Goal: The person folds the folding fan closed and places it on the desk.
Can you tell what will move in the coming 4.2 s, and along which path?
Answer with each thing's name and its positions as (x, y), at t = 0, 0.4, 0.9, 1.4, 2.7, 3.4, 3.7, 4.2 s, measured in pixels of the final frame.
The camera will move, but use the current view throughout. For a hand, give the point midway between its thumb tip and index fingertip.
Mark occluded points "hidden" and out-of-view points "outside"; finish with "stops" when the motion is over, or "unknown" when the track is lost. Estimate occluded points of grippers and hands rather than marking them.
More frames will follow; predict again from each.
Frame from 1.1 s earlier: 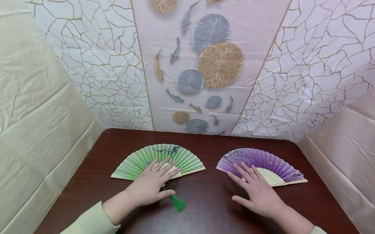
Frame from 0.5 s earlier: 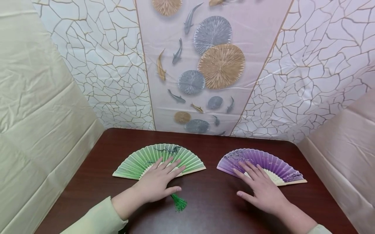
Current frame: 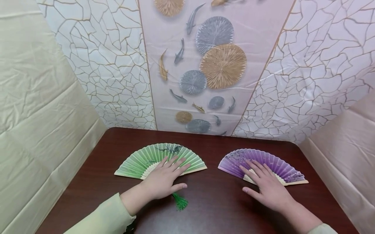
left hand: (192, 174) (198, 171) (203, 170) (205, 169) unknown
right hand: (244, 176) (250, 175) (257, 172) (263, 170) (288, 172) (292, 174) stops

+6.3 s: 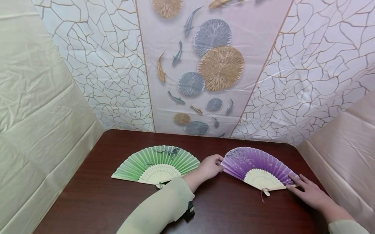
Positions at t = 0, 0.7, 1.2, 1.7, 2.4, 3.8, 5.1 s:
purple folding fan: (260, 166) (260, 166) (259, 166) (261, 163) (256, 156) (233, 148) (224, 154)
left hand: (228, 164) (228, 164) (226, 164) (226, 162) (216, 156) (188, 153) (181, 155)
right hand: (292, 179) (292, 178) (293, 178) (300, 175) (300, 168) (284, 157) (273, 156)

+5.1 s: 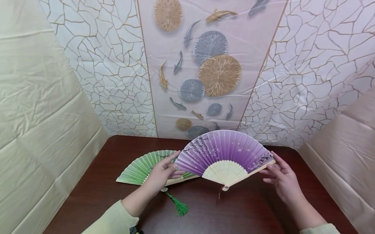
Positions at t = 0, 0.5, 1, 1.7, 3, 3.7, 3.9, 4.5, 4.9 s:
purple folding fan: (224, 157) (224, 161) (224, 164) (224, 164) (218, 162) (215, 163) (214, 165) (213, 165) (211, 167)
left hand: (183, 157) (184, 160) (186, 161) (187, 160) (187, 152) (188, 151) stops
right hand: (272, 157) (268, 156) (266, 155) (263, 155) (256, 153) (250, 153) (248, 154) (243, 157) (241, 157)

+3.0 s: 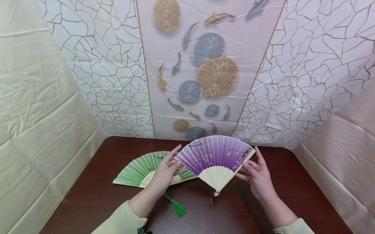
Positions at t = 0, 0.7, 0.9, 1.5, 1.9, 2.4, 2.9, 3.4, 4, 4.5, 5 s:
purple folding fan: (216, 162) (213, 164) (212, 165) (210, 166) (209, 167) (208, 169) (208, 170) (205, 173) (203, 175) stops
left hand: (185, 153) (186, 152) (187, 151) (187, 151) (188, 153) (189, 152) (189, 151) (190, 150) (192, 152) (192, 153) (195, 153)
right hand: (253, 154) (248, 154) (246, 154) (240, 158) (239, 158) (236, 159) (234, 160) (228, 160) (224, 162) (221, 163) (218, 163)

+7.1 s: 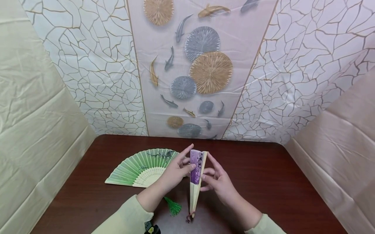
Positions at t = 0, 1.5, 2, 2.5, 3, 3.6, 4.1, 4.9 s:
purple folding fan: (197, 179) (195, 181) (194, 181) (195, 180) (198, 176) (204, 174) (209, 174) (222, 176)
left hand: (198, 154) (200, 156) (197, 156) (196, 153) (199, 148) (204, 146) (209, 150) (222, 165)
right hand: (207, 163) (204, 165) (204, 165) (203, 167) (206, 176) (210, 179) (215, 178) (228, 178)

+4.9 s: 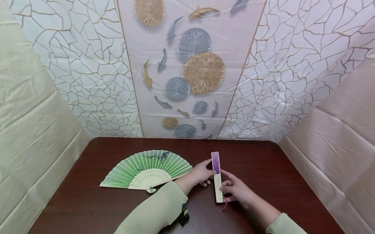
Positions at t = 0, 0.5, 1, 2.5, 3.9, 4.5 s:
left hand: (217, 164) (218, 166) (219, 167) (217, 166) (182, 169) (156, 172)
right hand: (223, 177) (223, 178) (223, 179) (225, 178) (216, 170) (203, 174)

